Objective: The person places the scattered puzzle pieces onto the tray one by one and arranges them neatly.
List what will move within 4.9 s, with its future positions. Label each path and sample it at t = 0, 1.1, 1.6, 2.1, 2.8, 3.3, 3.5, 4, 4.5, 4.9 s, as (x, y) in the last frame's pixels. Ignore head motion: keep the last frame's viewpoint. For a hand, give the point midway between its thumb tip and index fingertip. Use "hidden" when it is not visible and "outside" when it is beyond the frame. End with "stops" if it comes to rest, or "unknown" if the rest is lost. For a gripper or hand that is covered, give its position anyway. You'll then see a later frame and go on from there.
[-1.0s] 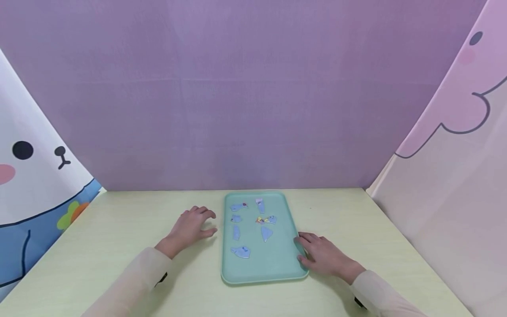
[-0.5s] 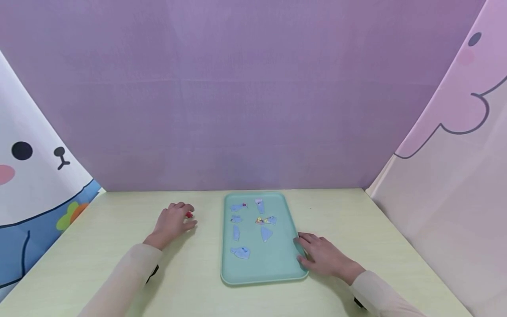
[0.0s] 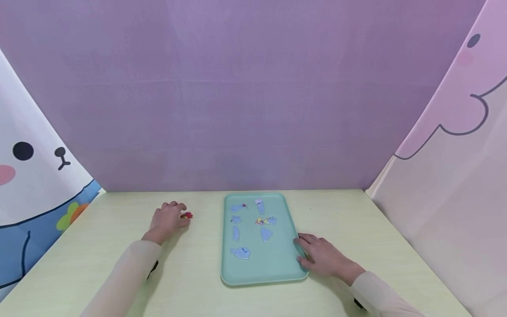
red patterned puzzle piece: (187, 215) (187, 215) (188, 215) (188, 216) (188, 217) (189, 217) (191, 218) (202, 222) (216, 228) (233, 238)
left hand: (186, 215) (185, 217) (185, 217) (185, 218) (184, 220) (186, 220) (189, 220) (200, 224) (214, 229) (231, 239)

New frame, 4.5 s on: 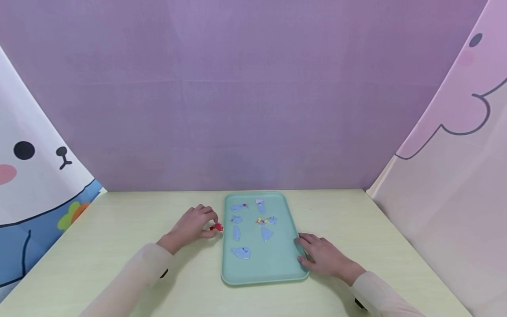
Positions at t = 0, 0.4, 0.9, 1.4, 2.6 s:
red patterned puzzle piece: (217, 227) (234, 237) (254, 247) (266, 251) (270, 250)
left hand: (215, 228) (231, 238) (252, 248) (263, 251) (268, 252)

